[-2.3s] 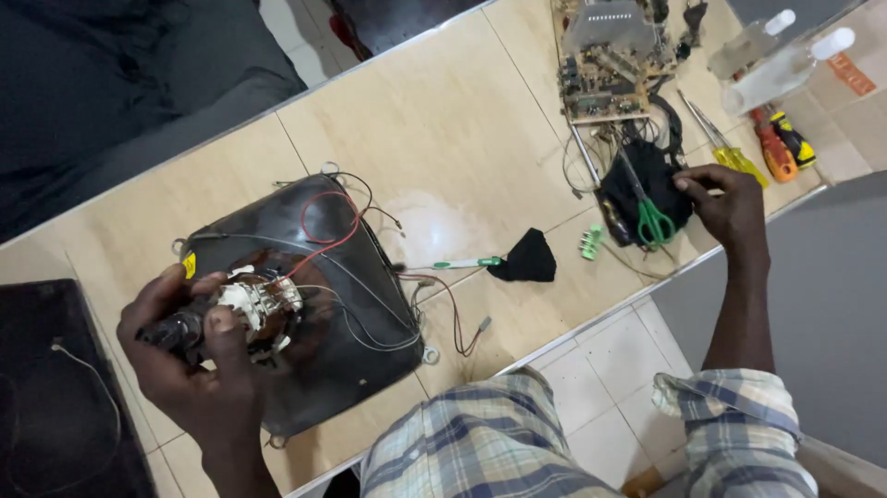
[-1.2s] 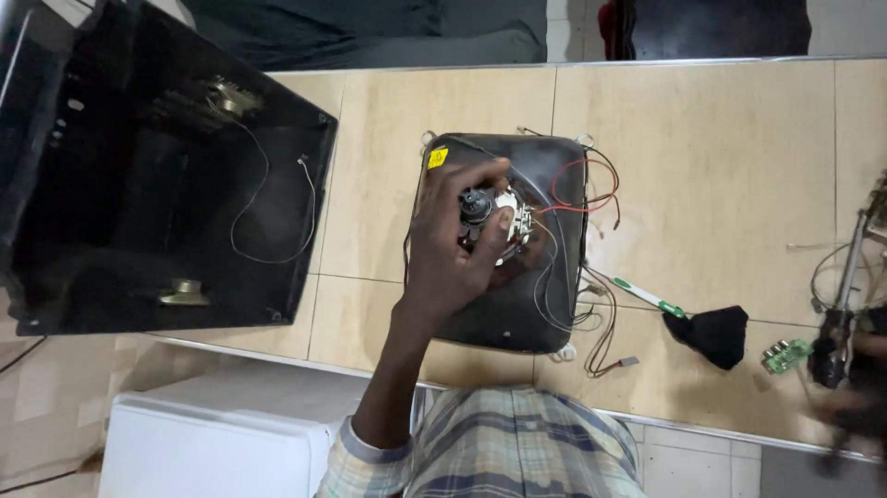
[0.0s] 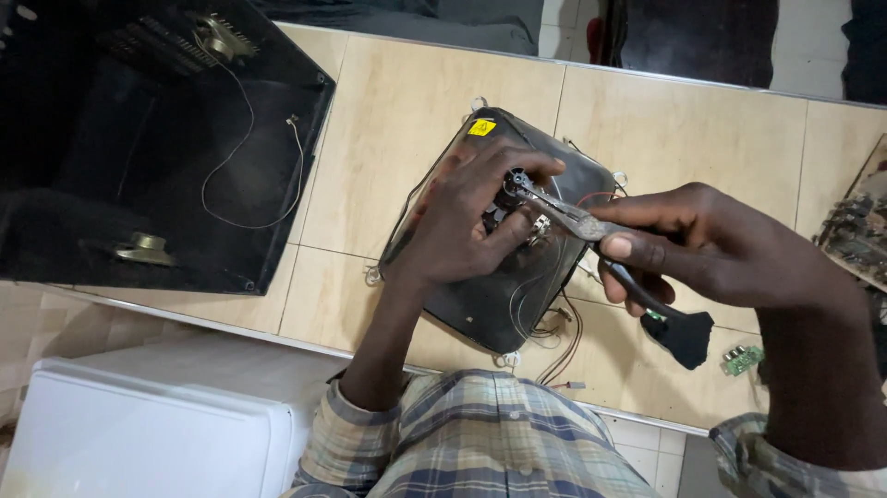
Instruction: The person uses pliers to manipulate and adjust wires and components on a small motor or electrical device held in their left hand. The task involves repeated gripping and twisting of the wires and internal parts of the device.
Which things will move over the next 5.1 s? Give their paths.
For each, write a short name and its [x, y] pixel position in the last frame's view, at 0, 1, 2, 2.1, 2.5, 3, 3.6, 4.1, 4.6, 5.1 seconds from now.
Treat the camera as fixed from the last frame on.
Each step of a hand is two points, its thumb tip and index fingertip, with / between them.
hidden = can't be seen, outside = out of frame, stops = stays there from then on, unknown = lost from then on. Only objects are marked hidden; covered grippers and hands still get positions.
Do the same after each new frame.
needle-nose pliers: [596, 232] [560, 248] [549, 260] [549, 259] [548, 260] [542, 261] [548, 268] [541, 294] [555, 286] [547, 276]
left hand: [524, 216]/[556, 169] [519, 214]/[548, 172] [525, 209]/[542, 181] [528, 205]/[543, 182] [532, 207]/[543, 185] [528, 209]/[545, 186] [546, 205]/[556, 186] [537, 206]/[546, 188] [535, 210]/[544, 189] [532, 211]/[542, 189]
right hand: [608, 253]/[551, 240] [563, 278]/[532, 263] [557, 277]/[521, 280] [553, 278]/[519, 278] [547, 283]/[524, 276] [557, 280]/[509, 251] [541, 294]/[518, 317] [534, 319]/[490, 309] [548, 313]/[521, 339] [539, 303]/[516, 331]

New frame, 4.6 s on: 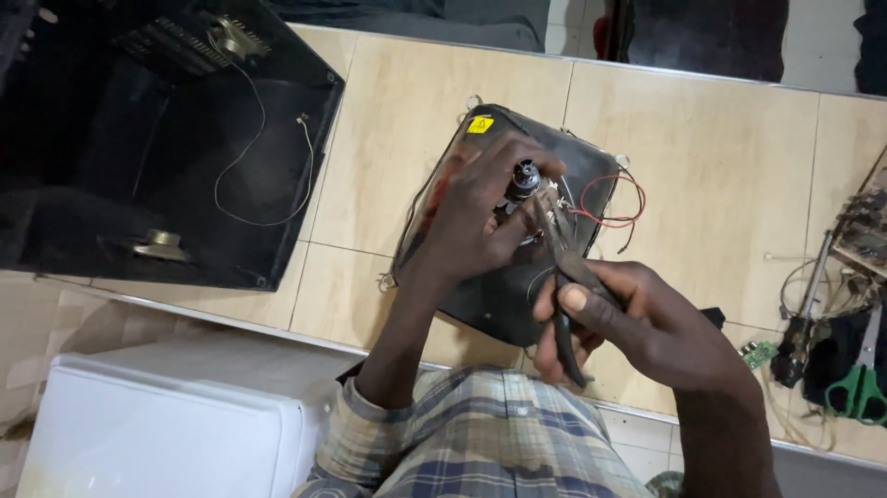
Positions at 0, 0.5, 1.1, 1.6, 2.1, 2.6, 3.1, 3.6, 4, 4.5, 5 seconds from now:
black CRT picture tube: [506, 225] [507, 223] [500, 223] [493, 222] [495, 219] [495, 216] [505, 214] [521, 212] [523, 208] [520, 204] [512, 200]
needle-nose pliers: [570, 268] [562, 259] [555, 258] [556, 252] [550, 254] [536, 276] [575, 260] [584, 256] [584, 252] [587, 242] [589, 237]
left hand: [549, 194]/[558, 173] [545, 196]/[556, 173] [539, 201]/[557, 172] [534, 202]/[554, 173] [532, 201]/[556, 173] [544, 193]/[557, 172] [547, 191]/[555, 184] [544, 194]/[557, 168] stops
right hand: [564, 295]/[536, 323] [554, 285]/[530, 316] [548, 280]/[523, 313] [552, 277]/[530, 305] [544, 279]/[531, 312] [534, 296]/[492, 306] [570, 282]/[527, 298] [580, 277]/[532, 288] [584, 275]/[540, 296] [592, 268]/[553, 295] [589, 263]/[567, 304]

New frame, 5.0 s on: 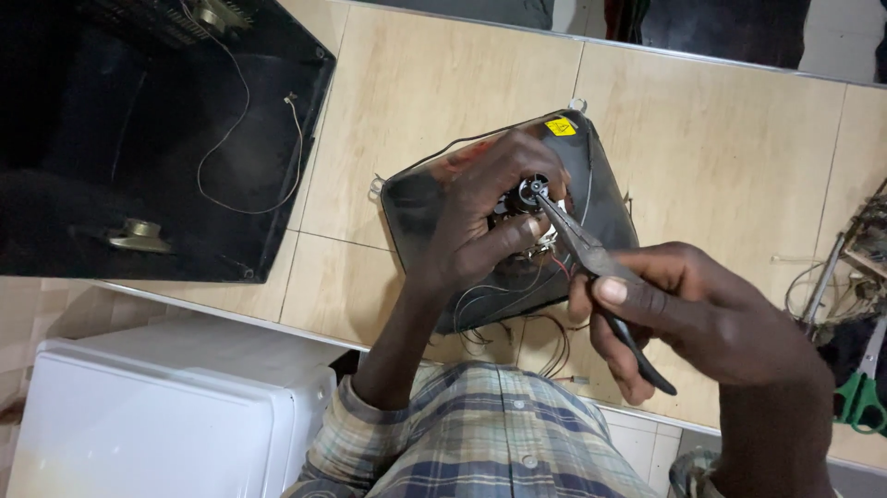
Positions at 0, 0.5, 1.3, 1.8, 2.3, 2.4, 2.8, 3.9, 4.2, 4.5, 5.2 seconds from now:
black CRT picture tube: [513, 221] [513, 216] [508, 221] [500, 217] [497, 222] [496, 225] [488, 231] [476, 231] [477, 224] [481, 222] [482, 220]
needle-nose pliers: [596, 261] [580, 264] [593, 268] [568, 262] [562, 315] [568, 314] [534, 300] [531, 283] [538, 278] stops
left hand: [543, 215]/[562, 201] [547, 214]/[564, 200] [542, 217]/[561, 200] [537, 216]/[558, 201] [541, 214]/[559, 198] [542, 216]/[558, 198] [550, 214]/[562, 180] [537, 217]/[537, 164] [542, 213]/[540, 169] stops
right hand: [596, 293]/[568, 332] [571, 292]/[575, 342] [593, 298]/[550, 328] [552, 288]/[563, 323] [561, 340]/[525, 370] [559, 342]/[522, 359] [518, 321]/[487, 341] [512, 300]/[484, 325] [519, 297]/[494, 327] [518, 295]/[502, 329] [519, 291]/[502, 329]

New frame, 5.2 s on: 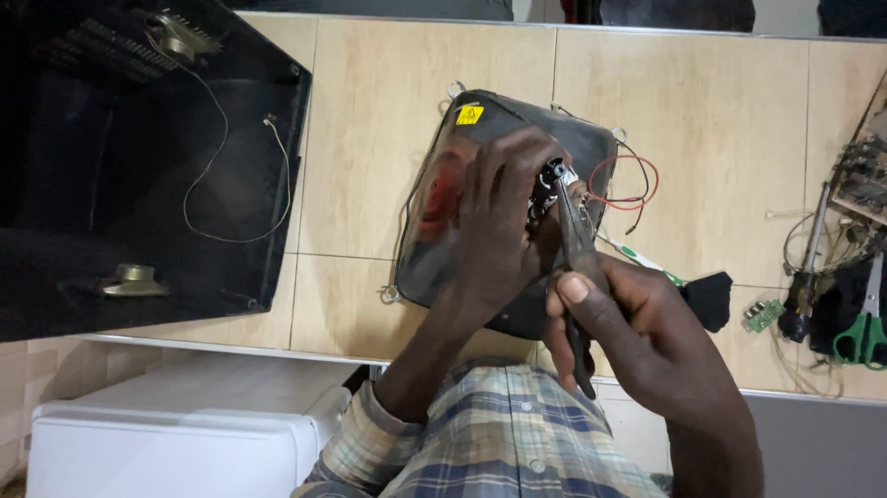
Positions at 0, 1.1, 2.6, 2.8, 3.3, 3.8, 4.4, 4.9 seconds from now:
black CRT picture tube: [509, 214] [515, 222] [550, 222] [548, 215] [540, 222] [520, 227] [515, 224] [533, 208]
needle-nose pliers: [581, 259] [642, 276] [674, 137] [682, 114] [644, 309] [562, 292] [554, 271] [577, 254]
left hand: [573, 192]/[565, 155] [570, 190]/[563, 158] [597, 193]/[600, 140] [597, 194]/[597, 151] [582, 222]/[594, 148] [570, 205]/[579, 156] [580, 244]/[551, 153] [576, 200]/[564, 151]
right hand: [565, 280]/[549, 322] [610, 322]/[578, 288] [700, 147]/[663, 100] [678, 159]/[667, 124] [642, 331]/[587, 325] [555, 323]/[494, 318] [555, 304]/[491, 302] [591, 289]/[522, 312]

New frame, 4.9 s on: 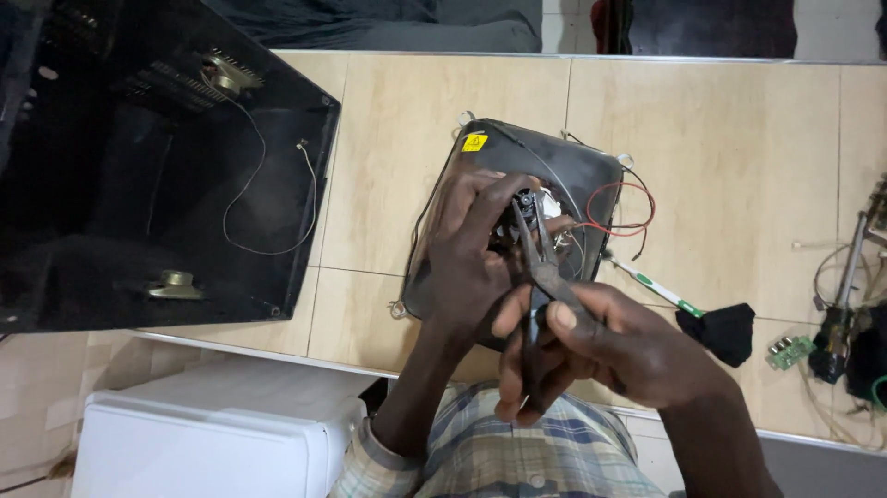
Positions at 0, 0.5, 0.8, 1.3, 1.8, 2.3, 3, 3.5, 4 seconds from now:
black CRT picture tube: [516, 235] [522, 228] [521, 227] [516, 228] [517, 226] [508, 229] [481, 245] [484, 248] [475, 254]
needle-nose pliers: [545, 279] [546, 278] [545, 278] [548, 271] [539, 274] [539, 269] [560, 292] [570, 289] [561, 296]
left hand: [559, 228]/[541, 183] [556, 227]/[541, 180] [570, 230]/[543, 183] [559, 226]/[538, 181] [567, 226]/[540, 180] [557, 224]/[537, 184] [526, 235]/[536, 184] [508, 246]/[553, 198] [502, 264]/[567, 202]
right hand: [551, 313]/[496, 332] [554, 311]/[484, 320] [554, 313]/[490, 327] [552, 307]/[526, 342] [542, 305]/[500, 339] [538, 295]/[519, 342] [564, 330]/[510, 340] [570, 323]/[540, 355] [555, 323]/[525, 356]

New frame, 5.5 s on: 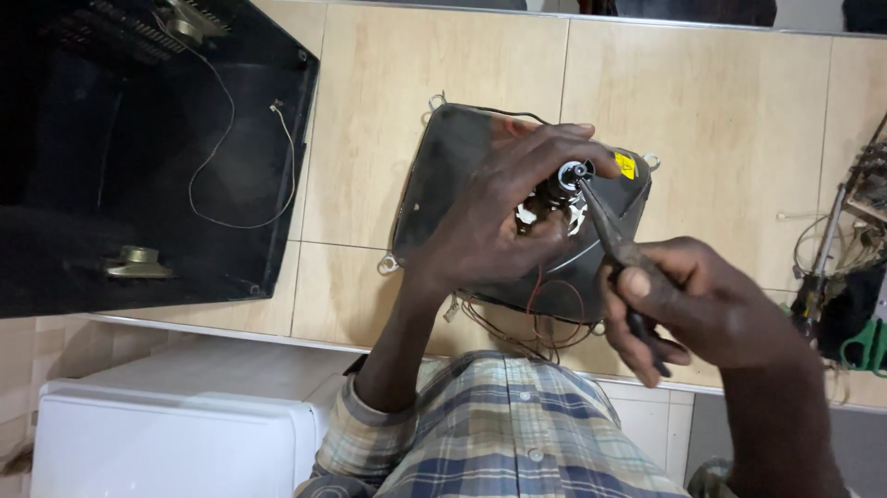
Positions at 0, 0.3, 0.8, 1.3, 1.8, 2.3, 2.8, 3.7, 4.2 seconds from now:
needle-nose pliers: [621, 253] [608, 257] [614, 288] [600, 271] [618, 269] [618, 260] [595, 257] [625, 274] [615, 263]
left hand: [552, 223]/[608, 177] [560, 226]/[610, 183] [560, 224]/[608, 179] [552, 225]/[602, 170] [553, 225]/[599, 171] [550, 225]/[597, 167] stops
right hand: [624, 293]/[622, 336] [596, 288]/[590, 316] [607, 322]/[556, 334] [594, 306]/[565, 333] [614, 305]/[584, 334] [615, 292]/[593, 329] [580, 289]/[577, 330] [608, 307]/[556, 301] [604, 296]/[579, 319]

